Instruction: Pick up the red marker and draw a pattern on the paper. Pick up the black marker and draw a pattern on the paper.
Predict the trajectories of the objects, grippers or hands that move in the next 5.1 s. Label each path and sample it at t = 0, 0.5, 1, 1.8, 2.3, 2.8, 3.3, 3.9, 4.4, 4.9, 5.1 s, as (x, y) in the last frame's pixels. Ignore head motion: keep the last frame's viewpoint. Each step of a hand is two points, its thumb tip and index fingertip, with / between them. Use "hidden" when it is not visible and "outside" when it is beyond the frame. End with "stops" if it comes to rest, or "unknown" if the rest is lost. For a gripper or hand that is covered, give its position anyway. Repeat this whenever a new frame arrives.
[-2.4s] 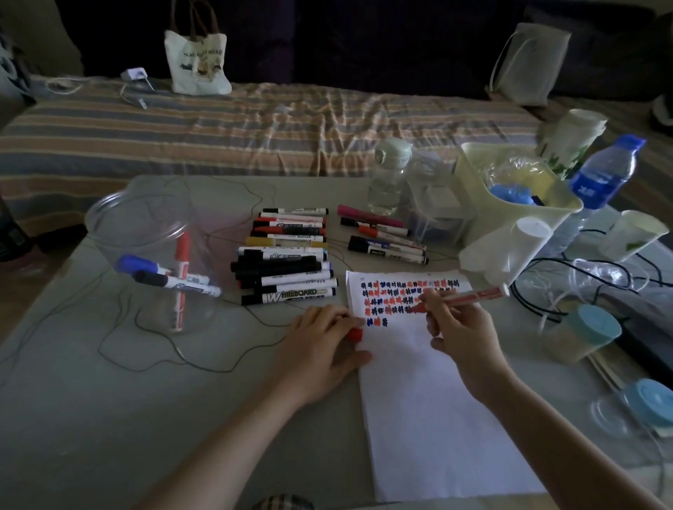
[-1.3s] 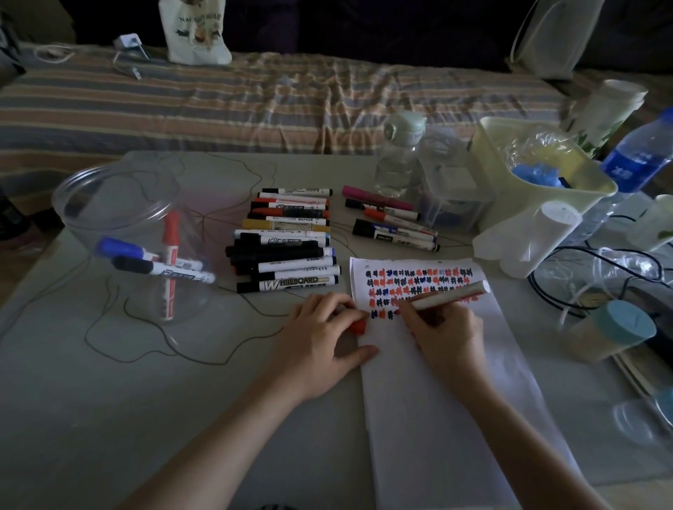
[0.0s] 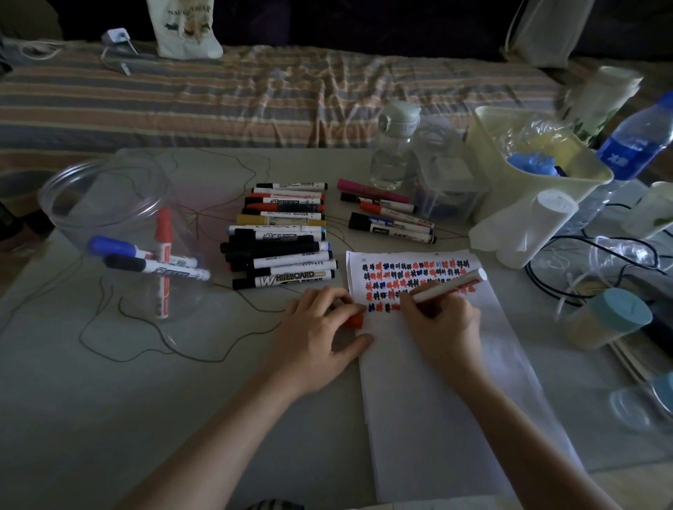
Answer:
red whiteboard marker: (444, 288) (474, 275) (435, 304) (397, 303) (330, 291) (165, 207) (173, 265) stops
red marker cap: (354, 320) (342, 302) (342, 315) (335, 322) (286, 281) (85, 155) (159, 241) stops
white marker with black cap: (284, 279) (284, 279) (284, 279) (284, 279) (284, 279) (284, 279) (284, 279) (270, 282) (289, 288) (326, 335) (375, 344)
black marker cap: (244, 283) (244, 283) (244, 283) (244, 283) (244, 283) (244, 283) (244, 283) (244, 283) (262, 277) (305, 321) (258, 304)
left hand: (371, 333)/(362, 307) (340, 309)/(343, 293) (346, 327)/(354, 318) (357, 330)/(359, 324) (279, 293)/(260, 268) (84, 173)/outside (107, 181)/(89, 171) (260, 325)/(260, 312) (253, 307)/(246, 295) (299, 312)/(316, 312) (251, 295)/(264, 298)
right hand: (405, 295)/(410, 310) (424, 275)/(426, 279) (403, 304)/(390, 313) (363, 309)/(353, 322) (385, 317)/(363, 325) (256, 274)/(256, 269) (313, 307)/(306, 304) (288, 290)/(283, 270) (301, 296)/(308, 296) (329, 338)/(337, 369) (380, 348)/(382, 353)

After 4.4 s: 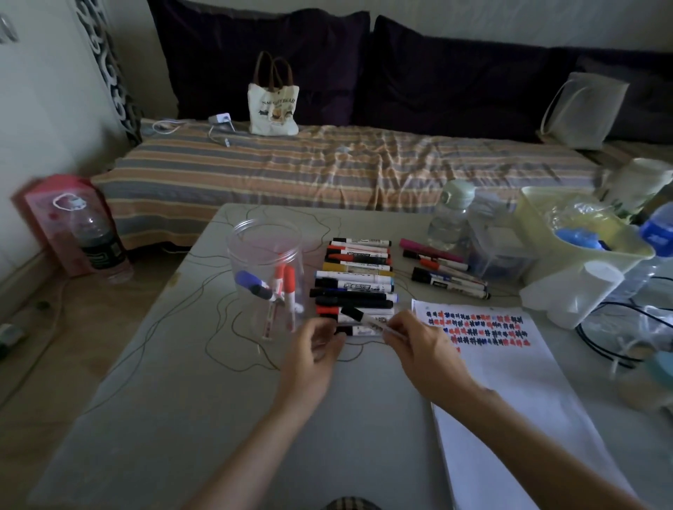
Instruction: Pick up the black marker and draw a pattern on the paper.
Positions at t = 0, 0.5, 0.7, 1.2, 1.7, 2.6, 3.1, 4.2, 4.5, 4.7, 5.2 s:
white marker with black cap: (373, 323) (408, 364) (450, 376) (523, 359) (533, 331) (511, 325) (509, 327) (537, 323) (515, 327) (504, 344) (495, 349)
black marker cap: (352, 312) (389, 350) (344, 334) (393, 360) (410, 338) (404, 341) (403, 340) (402, 327) (398, 327) (403, 337) (404, 338)
left hand: (345, 335)/(340, 325) (384, 343)/(397, 345) (344, 325)/(351, 330) (406, 360)/(411, 350) (435, 349)/(434, 334) (448, 366)/(428, 344) (447, 366)/(428, 345) (413, 324)/(425, 315) (401, 332)/(404, 318) (402, 343)/(405, 329) (402, 343)/(404, 335)
right hand: (384, 330)/(387, 332) (413, 364)/(418, 392) (454, 378)/(454, 384) (533, 348)/(526, 316) (489, 328)/(485, 330) (472, 335)/(477, 349) (470, 338)/(476, 349) (489, 319)/(486, 332) (487, 317)/(469, 330) (467, 332)/(452, 345) (454, 335)/(438, 352)

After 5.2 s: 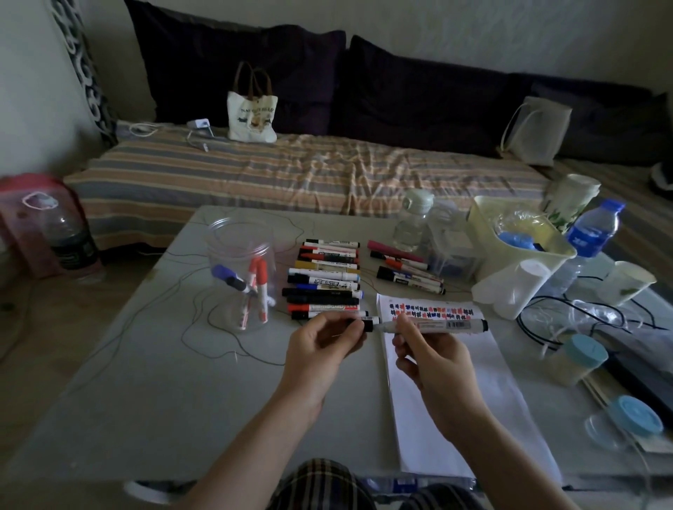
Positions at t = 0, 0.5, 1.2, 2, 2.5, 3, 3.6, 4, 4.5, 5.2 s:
white marker with black cap: (433, 326) (430, 329) (423, 324) (248, 233) (253, 273) (262, 289) stops
black marker cap: (365, 325) (367, 330) (370, 322) (212, 203) (245, 238) (267, 261) stops
white marker with black cap: (337, 320) (337, 320) (337, 320) (337, 320) (337, 320) (337, 320) (346, 324) (392, 350) (435, 356) (467, 313)
black marker cap: (317, 321) (317, 321) (317, 321) (317, 321) (317, 321) (317, 321) (332, 318) (375, 327) (367, 324) (378, 342)
left hand: (359, 325)/(360, 317) (362, 324)/(360, 318) (367, 324)/(366, 310) (214, 207)/(191, 191) (249, 228)/(243, 231) (316, 344)/(316, 330) (310, 340)/(309, 334) (370, 325)/(378, 320) (366, 314)/(368, 311) (396, 343)/(389, 329)
right hand: (401, 315)/(389, 331) (399, 318)/(386, 330) (400, 314)/(388, 328) (303, 268)/(306, 268) (358, 306)/(349, 314) (360, 338)/(356, 315) (356, 331)/(358, 327) (391, 341)/(377, 358) (435, 364)/(435, 347) (439, 311)/(438, 329)

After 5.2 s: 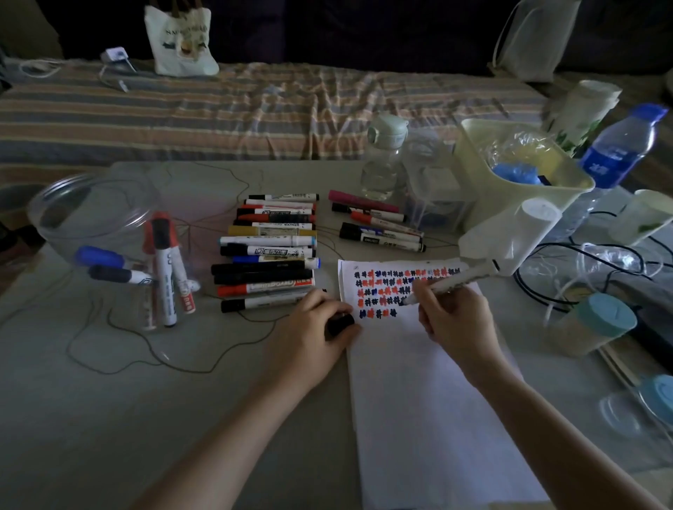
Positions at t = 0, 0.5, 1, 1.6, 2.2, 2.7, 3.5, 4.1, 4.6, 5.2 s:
white marker with black cap: (452, 282) (450, 291) (447, 291) (446, 292) (464, 289) (432, 320) (398, 340) (356, 301) (368, 246) (377, 250)
black marker cap: (339, 325) (340, 324) (339, 323) (339, 324) (336, 314) (331, 326) (338, 334) (320, 298) (348, 244) (347, 244)
white marker with black cap: (268, 302) (268, 302) (268, 302) (268, 302) (268, 302) (268, 302) (268, 302) (268, 302) (268, 302) (330, 310)
black marker cap: (232, 305) (232, 305) (232, 305) (232, 305) (232, 305) (232, 305) (232, 305) (232, 305) (264, 298) (309, 288)
left hand: (362, 325)/(354, 307) (359, 325)/(353, 307) (359, 326)/(353, 306) (360, 324)/(353, 307) (353, 318)/(355, 302) (324, 325)/(323, 319) (341, 338)/(341, 322) (307, 319)/(302, 292) (254, 316)/(258, 293) (310, 302)/(307, 286)
right hand: (415, 281)/(414, 303) (413, 294)/(418, 320) (410, 294)/(417, 320) (408, 297)/(415, 319) (416, 286)/(421, 314) (400, 307)/(386, 317) (369, 326)/(362, 330) (369, 302)/(362, 297) (381, 249)/(383, 232) (325, 324)/(322, 331)

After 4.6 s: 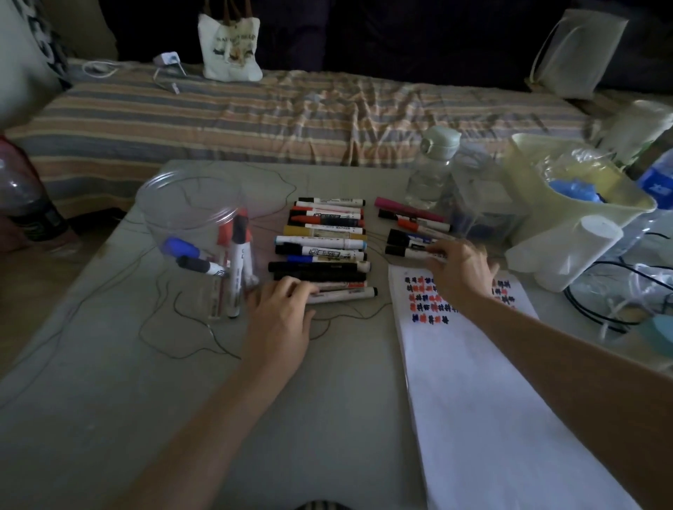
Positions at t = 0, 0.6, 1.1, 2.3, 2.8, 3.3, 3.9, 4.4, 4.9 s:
white marker with black cap: (331, 295) (399, 313) (423, 342) (527, 304) (511, 297) (504, 299) (506, 301) (516, 297) (513, 308)
black marker cap: (324, 297) (376, 290) (407, 324) (389, 321) (389, 322) (388, 321) (389, 321) (385, 318) (383, 313)
left hand: (309, 314)/(314, 292) (380, 303)/(377, 288) (400, 319)/(415, 313) (415, 324)/(403, 305) (420, 326)/(406, 306) (419, 326)/(405, 306) (418, 326)/(406, 306) (411, 321)/(406, 304) (381, 315)/(379, 304)
right hand: (431, 257)/(432, 241) (397, 325)/(393, 332) (435, 350)/(435, 389) (484, 295)/(479, 301) (468, 301)/(469, 321) (465, 307)/(468, 326) (465, 308)/(467, 324) (471, 308)/(476, 330) (481, 295)/(458, 310)

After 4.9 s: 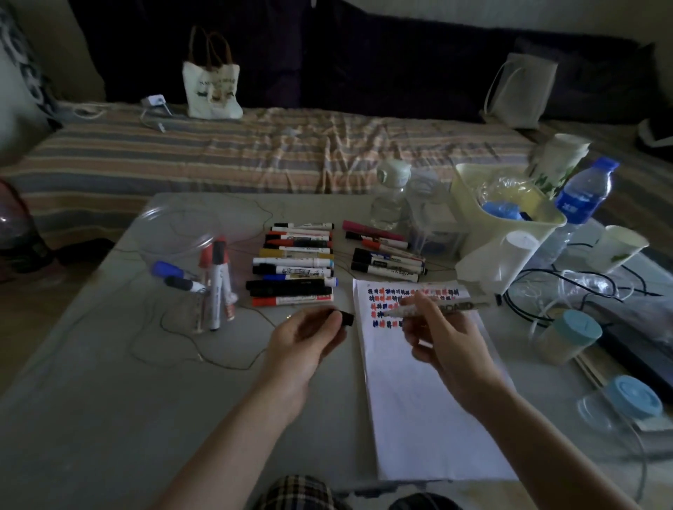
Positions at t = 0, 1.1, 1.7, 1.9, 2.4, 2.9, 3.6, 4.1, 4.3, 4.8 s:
white marker with black cap: (444, 307) (402, 325) (297, 305) (247, 285) (176, 223) (209, 292) stops
black marker cap: (344, 319) (343, 326) (265, 281) (211, 268) (131, 187) (216, 260) stops
all-black marker: (291, 290) (291, 290) (291, 290) (291, 290) (291, 290) (291, 290) (287, 289) (337, 334) (367, 355) (373, 339)
all-black marker's cap: hidden hidden hidden hidden hidden hidden (266, 290) (317, 323) (344, 338) (356, 320)
left hand: (338, 317)/(336, 309) (338, 334)/(337, 321) (261, 297)/(245, 280) (214, 280)/(178, 267) (124, 190)/(91, 179) (276, 278)/(273, 274) (284, 337)/(279, 327) (283, 339)/(279, 324) (305, 330)/(304, 319) (346, 314)/(358, 310)
right hand: (413, 297)/(399, 311) (368, 327)/(353, 329) (307, 348)/(314, 336) (253, 328)/(261, 316) (299, 320)/(294, 314) (337, 327)/(329, 321) (299, 297)/(301, 278) (346, 340)/(337, 332) (371, 362)/(361, 359) (376, 344)/(363, 357)

